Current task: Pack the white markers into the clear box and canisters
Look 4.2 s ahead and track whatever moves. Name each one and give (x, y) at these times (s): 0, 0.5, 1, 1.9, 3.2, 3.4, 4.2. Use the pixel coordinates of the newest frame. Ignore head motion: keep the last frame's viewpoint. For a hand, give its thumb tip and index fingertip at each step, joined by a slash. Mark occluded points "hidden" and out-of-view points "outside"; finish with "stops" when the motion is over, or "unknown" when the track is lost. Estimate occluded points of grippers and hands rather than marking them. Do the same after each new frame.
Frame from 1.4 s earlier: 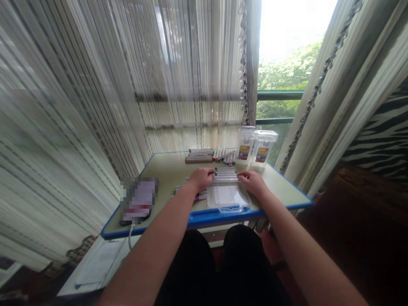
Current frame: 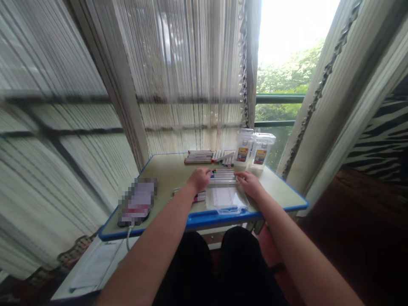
white marker with dark band: (222, 175) (226, 176) (227, 178) (226, 181) stops
left hand: (210, 172)/(213, 175) (224, 179)/(228, 176) (220, 182)/(221, 178) (215, 182)/(216, 181) (215, 185)/(217, 185) stops
right hand: (238, 176)/(234, 176) (231, 180)/(231, 177) (234, 179)/(233, 177) (238, 181)/(238, 182) stops

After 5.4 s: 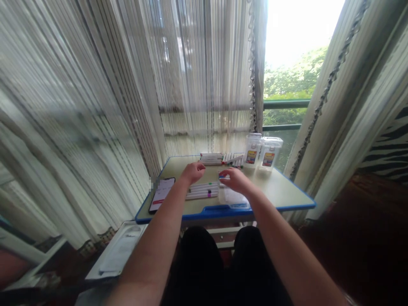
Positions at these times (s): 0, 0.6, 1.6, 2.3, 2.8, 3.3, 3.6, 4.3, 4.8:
white marker with green band: (204, 184) (204, 184) (204, 180) (237, 181) (237, 181) (240, 184) (230, 173) (217, 171) (225, 183)
left hand: (202, 171)/(204, 171) (195, 180)/(197, 180) (196, 181)/(196, 175) (230, 182)/(229, 182) (226, 184)/(229, 182) (232, 186)/(232, 188) (224, 178)/(224, 179) (225, 178)/(223, 178) (237, 191)/(235, 190)
right hand: (222, 180)/(219, 177) (212, 186)/(209, 186) (214, 180)/(211, 179) (251, 182)/(248, 179) (250, 182)/(249, 179) (251, 182)/(250, 179) (248, 182)/(247, 181) (243, 189)/(242, 185) (242, 192)/(239, 187)

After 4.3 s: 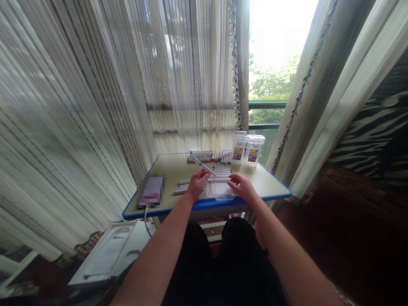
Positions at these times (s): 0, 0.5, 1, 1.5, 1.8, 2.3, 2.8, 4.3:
white marker with green band: (204, 167) (212, 178) (220, 176) (221, 178) (221, 180) stops
left hand: (211, 173)/(210, 173) (222, 184)/(220, 183) (211, 174)/(210, 173) (213, 178)/(212, 177) (212, 180)/(212, 180) (211, 180)/(212, 180) (212, 180)/(212, 178) (212, 180)/(211, 181)

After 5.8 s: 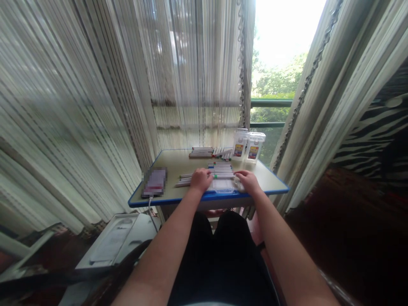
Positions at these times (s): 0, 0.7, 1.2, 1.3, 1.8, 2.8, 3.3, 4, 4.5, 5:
white marker with pale band: (187, 176) (187, 176) (186, 176) (185, 175) (185, 175) (196, 170) (223, 167) (223, 176) stops
left hand: (210, 175)/(211, 174) (177, 173)/(183, 168) (186, 179)/(184, 178) (185, 179)/(183, 177) (184, 178)/(183, 177) (195, 175)/(198, 172) (215, 173)/(216, 174) (213, 177)/(215, 175) (213, 180)/(215, 178) (211, 176)/(213, 171)
right hand: (236, 174)/(233, 174) (203, 171)/(200, 169) (196, 178)/(194, 178) (196, 178)/(195, 176) (196, 176)/(193, 176) (205, 166)/(208, 163) (233, 165)/(232, 165) (234, 172)/(235, 174) stops

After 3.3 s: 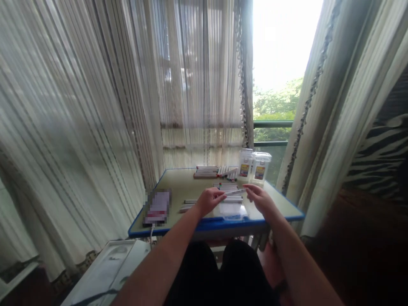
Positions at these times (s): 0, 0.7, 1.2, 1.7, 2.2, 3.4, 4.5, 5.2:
white marker with pale band: (233, 192) (233, 201) (232, 202) (232, 198) (233, 200) (233, 205) (231, 205) (229, 203)
left hand: (225, 198)/(225, 199) (222, 202)/(223, 199) (222, 205)/(223, 203) (219, 200)/(221, 195) (218, 202)/(222, 199) (218, 205)/(222, 204) stops
right hand: (244, 190)/(241, 189) (244, 197)/(245, 199) (244, 199)/(244, 199) (245, 200)/(244, 199) (245, 199)/(245, 199) (245, 203)/(243, 203) (243, 202)/(244, 210) (241, 204)/(241, 208)

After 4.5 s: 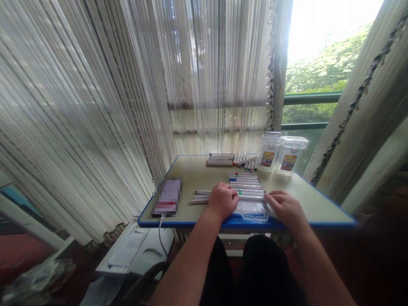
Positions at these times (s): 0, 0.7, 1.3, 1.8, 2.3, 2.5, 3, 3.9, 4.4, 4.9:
white marker with purple band: hidden (202, 198) (202, 198) (206, 194) (215, 182) (223, 180) (244, 180) (249, 186) (252, 193) (242, 178)
left hand: (236, 196)/(237, 199) (233, 197)/(237, 197) (223, 189)/(224, 187) (220, 190)/(219, 191) (225, 183)/(228, 180) (230, 184)/(234, 178) (236, 190)/(240, 179) (235, 190)/(244, 184) (243, 195)/(246, 191) (233, 181)/(233, 180)
right hand: (266, 195)/(265, 204) (262, 197)/(261, 201) (261, 196)/(261, 193) (262, 197)/(261, 195) (263, 195)/(262, 195) (262, 196)/(261, 189) (261, 195)/(261, 186) (261, 195)/(261, 185) (261, 194)/(257, 194) (267, 192)/(262, 187)

